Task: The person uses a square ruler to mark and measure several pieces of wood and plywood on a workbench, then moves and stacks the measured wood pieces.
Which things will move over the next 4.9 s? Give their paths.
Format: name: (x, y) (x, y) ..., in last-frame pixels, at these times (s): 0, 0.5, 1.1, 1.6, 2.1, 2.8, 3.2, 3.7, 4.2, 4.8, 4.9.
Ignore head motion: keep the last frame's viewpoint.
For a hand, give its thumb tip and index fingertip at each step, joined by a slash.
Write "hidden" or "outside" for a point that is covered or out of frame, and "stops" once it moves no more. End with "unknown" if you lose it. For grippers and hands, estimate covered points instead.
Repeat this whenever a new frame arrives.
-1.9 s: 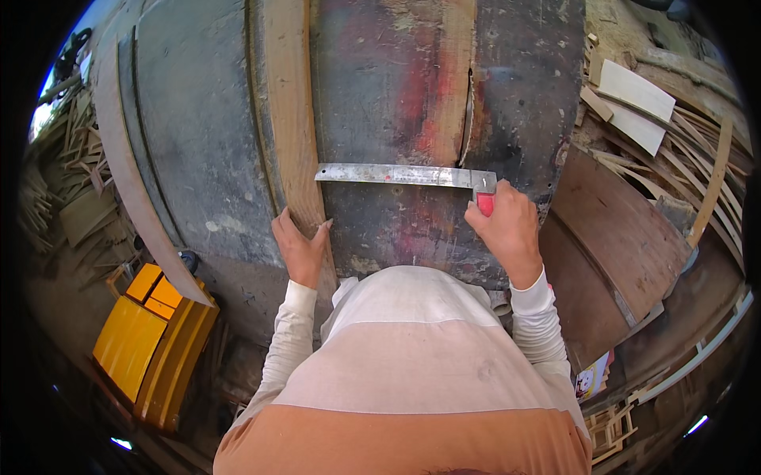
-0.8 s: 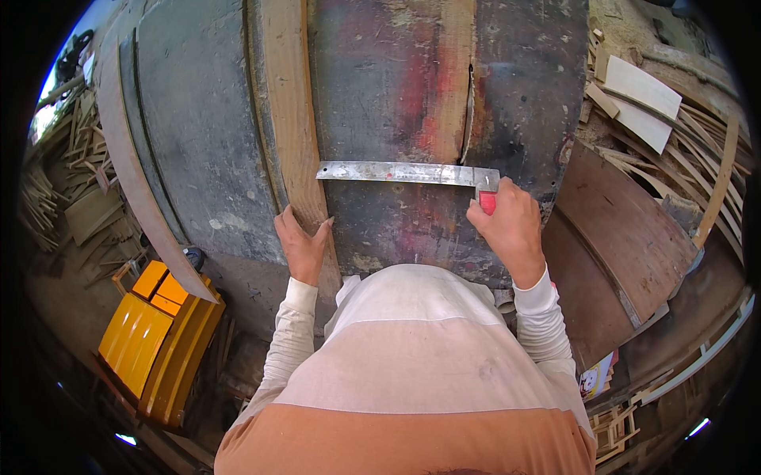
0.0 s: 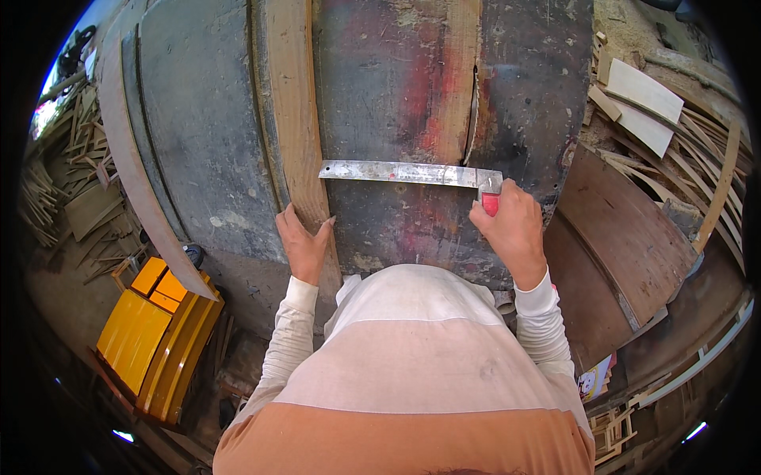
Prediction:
metal try square with red handle: (420, 175) (421, 175) (425, 175) (419, 174) (420, 175) (423, 174) (421, 175) (421, 174) (422, 175) (428, 179) (436, 155)
right hand: (480, 206)/(502, 201) (480, 206)/(500, 202) (478, 205)/(498, 201) (481, 206)/(501, 202) (480, 204)/(501, 199) (479, 204)/(498, 199) (479, 203)/(500, 199) (480, 204)/(499, 198) (479, 203)/(500, 199) (492, 213)/(514, 210) (511, 204)/(534, 204)

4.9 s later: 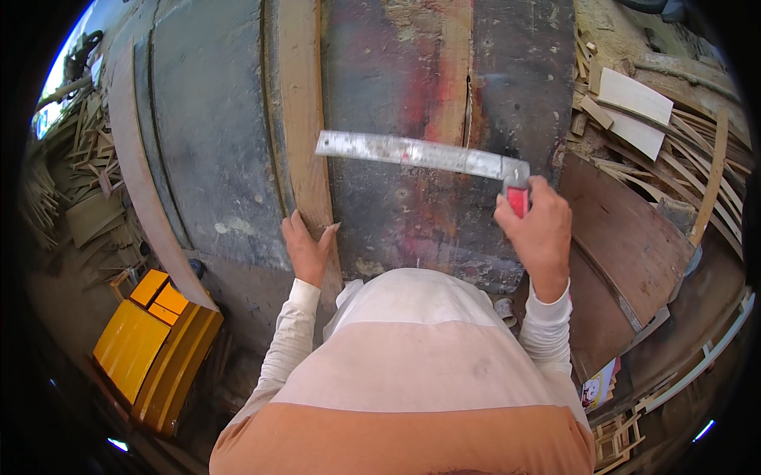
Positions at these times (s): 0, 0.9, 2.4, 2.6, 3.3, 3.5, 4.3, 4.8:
metal try square with red handle: (433, 156) (421, 83) (328, 132) (225, 175) (216, 188) stops
left hand: (333, 227)/(297, 212) (334, 231)/(299, 214) (343, 214)/(301, 200) (343, 212)/(310, 196) (354, 216)/(333, 188) (356, 217)/(334, 189) (348, 210)/(323, 183) (353, 211)/(326, 180)
right hand: (504, 200)/(526, 200) (492, 109)/(513, 109) (425, 178)/(438, 160) (275, 168)/(289, 145) (360, 291)/(363, 286) (388, 291)/(377, 284) (363, 237)/(348, 237) (368, 233)/(351, 235)

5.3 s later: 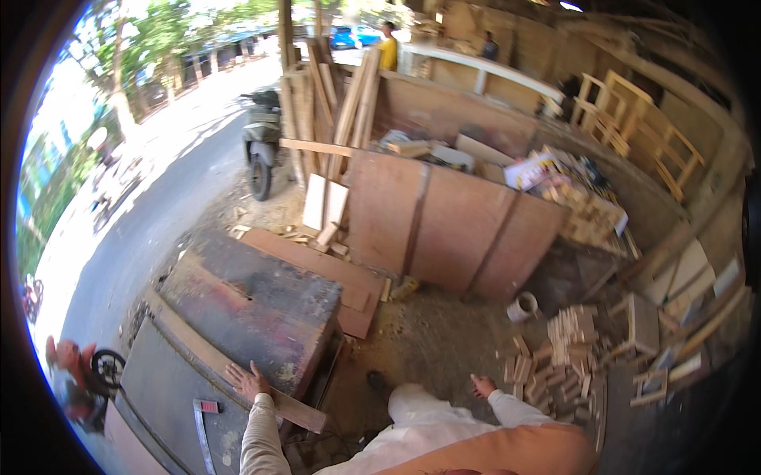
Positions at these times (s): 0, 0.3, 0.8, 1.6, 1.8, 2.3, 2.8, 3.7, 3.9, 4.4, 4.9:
long reddish plywood sheet: (128, 445) (128, 445) (128, 445) (128, 445) (128, 445) hidden outside hidden (176, 361) (442, 184) (483, 296)
left hand: (252, 364)/(231, 364) (283, 373)/(257, 368) (414, 382)/(403, 387) outside outside outside outside unknown
right hand: (470, 376)/(471, 385) (463, 408)/(467, 412) (498, 313)/(503, 320) (406, 354)/(409, 355) (399, 371)/(402, 368) (342, 395)/(341, 390) outside unknown

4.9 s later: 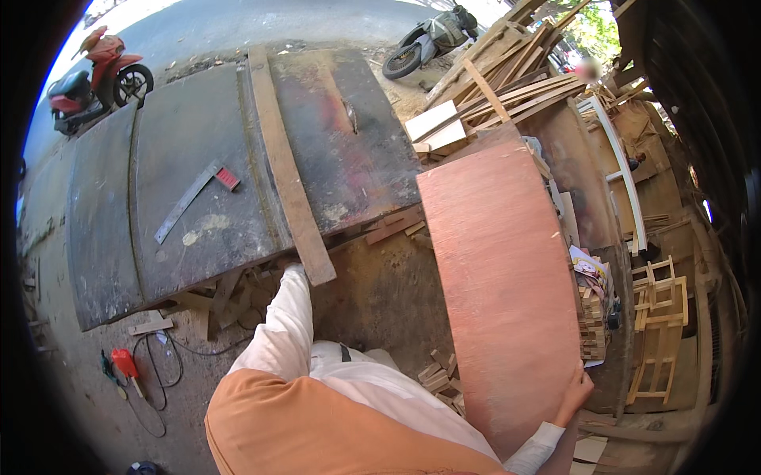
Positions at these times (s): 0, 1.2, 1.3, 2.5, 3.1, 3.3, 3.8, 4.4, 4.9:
long reddish plywood sheet: (505, 297) (414, 298) (409, 295) (392, 285) (387, 276) (386, 273) (383, 264) (379, 257) (373, 245)
left hand: (289, 252)/(296, 249) (369, 315)/(378, 317) (366, 316)/(374, 318) (348, 302)/(357, 302) (343, 290)/(352, 291) (341, 284)/(349, 286) (338, 273)/(345, 277) (345, 284)/(341, 299) (340, 233)/(329, 210)
right hand: (580, 362)/(577, 369) (482, 363)/(475, 370) (481, 372)/(475, 377) (470, 362)/(464, 368) (467, 356)/(464, 364) (464, 352)/(463, 359) (461, 344)/(458, 350) (456, 330)/(455, 341) (450, 315)/(451, 330)

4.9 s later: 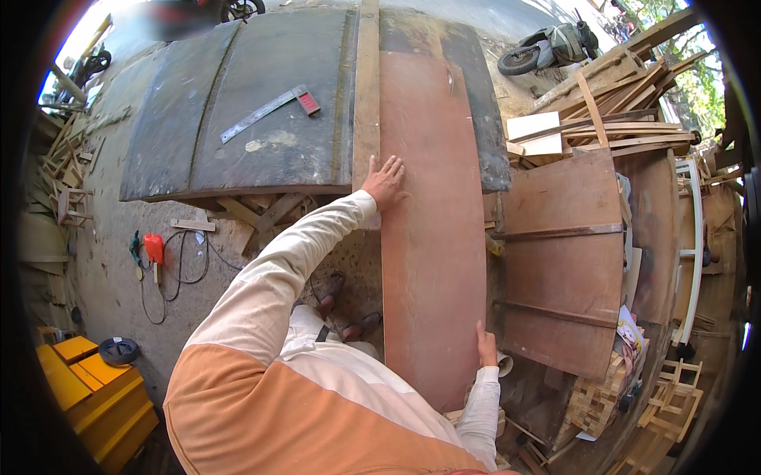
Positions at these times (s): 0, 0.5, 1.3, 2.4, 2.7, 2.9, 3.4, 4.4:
long reddish plywood sheet: (433, 214) (431, 201) (431, 171) (427, 129) (427, 135) (431, 140) (430, 157) (432, 122)
left hand: (405, 192)/(403, 166) (403, 186)/(403, 165) (404, 188)/(403, 165) (405, 187)/(406, 168) (404, 184)/(406, 166) (405, 186)/(406, 167) (411, 267)/(413, 234) (420, 243)/(417, 201)
right hand: (481, 322)/(474, 338) (480, 301)/(474, 317) (480, 255)/(474, 272) (476, 192)/(475, 216) (480, 215)/(486, 222) (483, 282)/(495, 272) (468, 296)/(482, 274) (472, 241)/(484, 213)

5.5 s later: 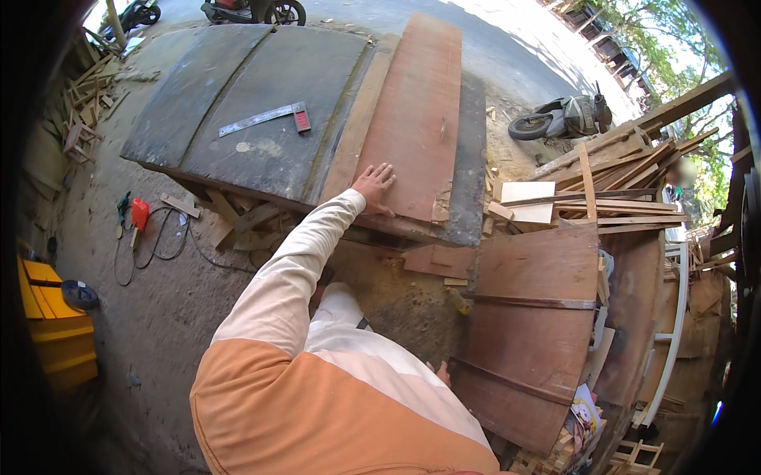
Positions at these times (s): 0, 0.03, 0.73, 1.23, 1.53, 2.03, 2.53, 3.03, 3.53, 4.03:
long reddish plywood sheet: (415, 119) (414, 118) (421, 93) (423, 87) (424, 81) (418, 70) (426, 60) (428, 70) (416, 102) (412, 91)
left hand: (390, 214)/(393, 175) (390, 213)/(394, 173) (400, 176)/(403, 141) (403, 158)/(406, 125) (406, 150)/(408, 117) (407, 139)/(409, 109) (403, 106)/(410, 93) (381, 97)/(387, 94) (348, 175)/(365, 148) (316, 215)/(333, 215)
right hand: (427, 365)/(445, 362) (429, 363)/(446, 361) (434, 355)/(451, 355) (431, 353)/(446, 355) (429, 354)/(445, 354) (414, 356)/(430, 361) (395, 351)/(410, 357) (387, 230)/(394, 226) (377, 166)/(376, 159) (379, 203)/(385, 192)

